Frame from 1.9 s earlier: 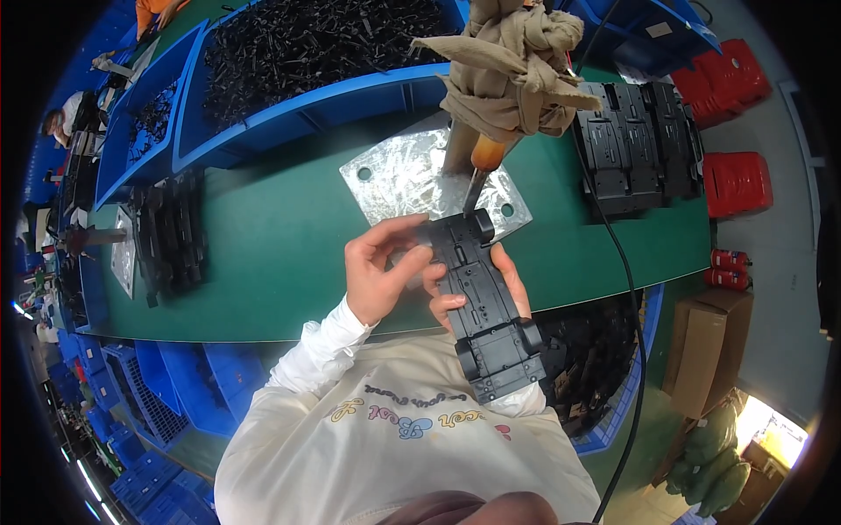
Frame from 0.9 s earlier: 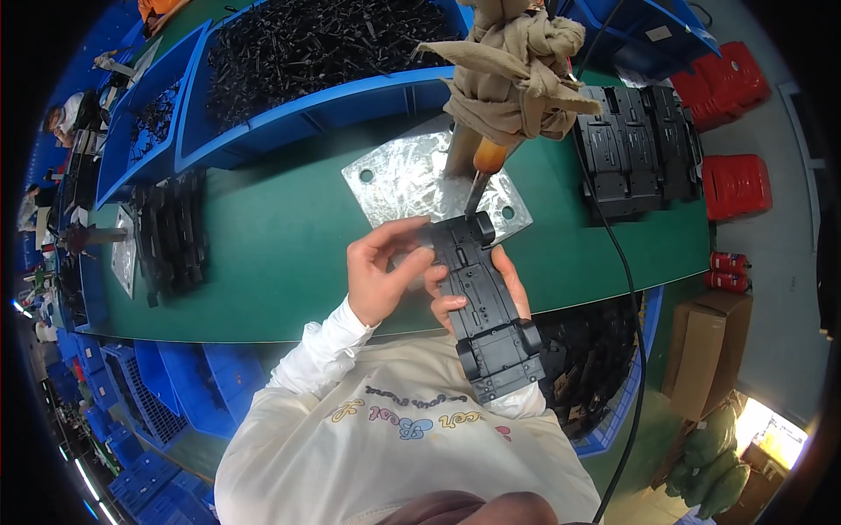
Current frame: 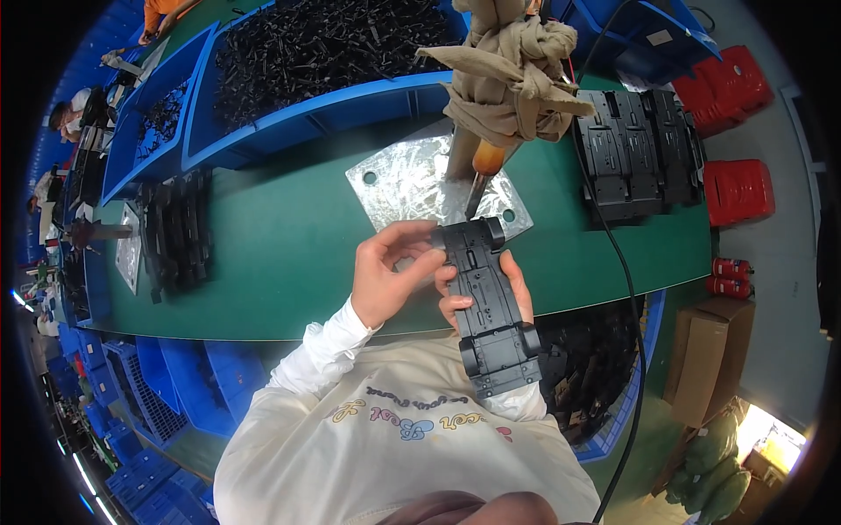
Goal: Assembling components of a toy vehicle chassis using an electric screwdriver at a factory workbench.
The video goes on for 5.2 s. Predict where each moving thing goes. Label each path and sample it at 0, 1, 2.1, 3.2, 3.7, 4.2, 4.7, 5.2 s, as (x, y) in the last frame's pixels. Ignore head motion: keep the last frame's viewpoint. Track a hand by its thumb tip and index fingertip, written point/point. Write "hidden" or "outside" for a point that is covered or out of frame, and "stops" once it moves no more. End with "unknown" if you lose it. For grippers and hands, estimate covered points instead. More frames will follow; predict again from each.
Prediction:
left hand: (436, 256)/(431, 225) (455, 248)/(449, 222) stops
right hand: (506, 248)/(461, 238) (518, 243)/(482, 229) stops

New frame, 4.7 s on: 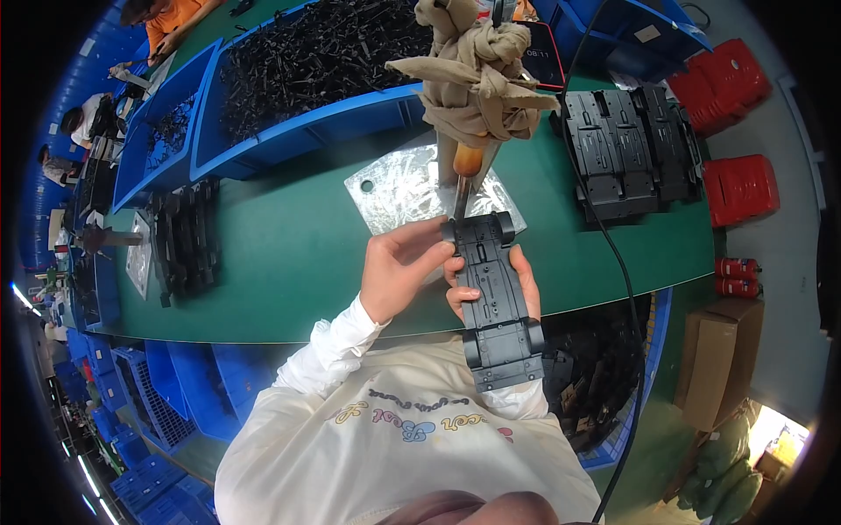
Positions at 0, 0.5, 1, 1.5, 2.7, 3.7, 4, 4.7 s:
black plastic toy vehicle chassis: (493, 299) (493, 298) (486, 285) (485, 274) stops
left hand: (447, 248)/(442, 224) (447, 248)/(444, 224) (439, 231)/(440, 212) (436, 221)/(439, 205) stops
right hand: (510, 243)/(473, 231) (514, 244)/(472, 230) (506, 234)/(464, 220) (506, 225)/(466, 212) stops

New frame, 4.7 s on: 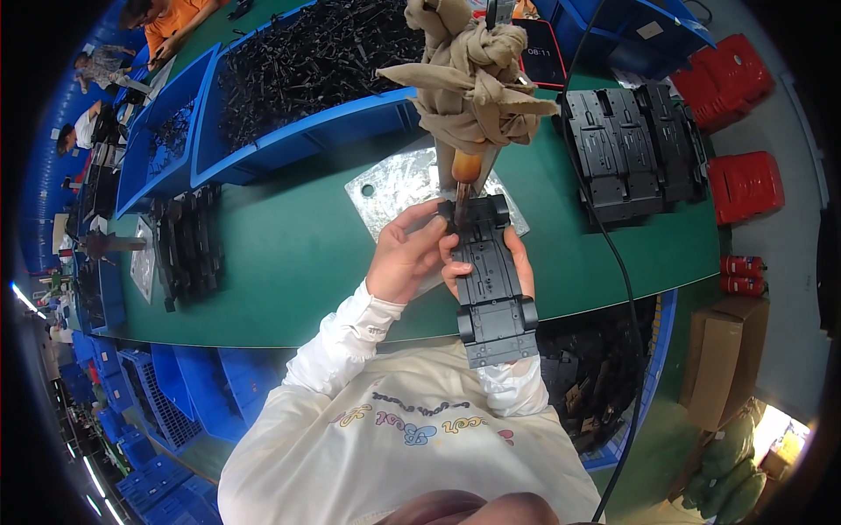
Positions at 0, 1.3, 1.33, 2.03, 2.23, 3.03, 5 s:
black plastic toy vehicle chassis: (489, 280) (487, 279) (487, 278) (476, 295) (471, 293) (461, 291) (455, 285)
left hand: (436, 223)/(442, 206) (436, 221)/(442, 206) (435, 220)/(441, 205) (424, 241)/(428, 227) (418, 240)/(421, 227) (411, 235)/(414, 220) (409, 225)/(414, 209)
right hand: (508, 227)/(466, 214) (508, 226)/(466, 211) (509, 226)/(467, 211) (493, 245)/(450, 236) (488, 246)/(440, 243) (476, 248)/(448, 255) (478, 241)/(442, 245)

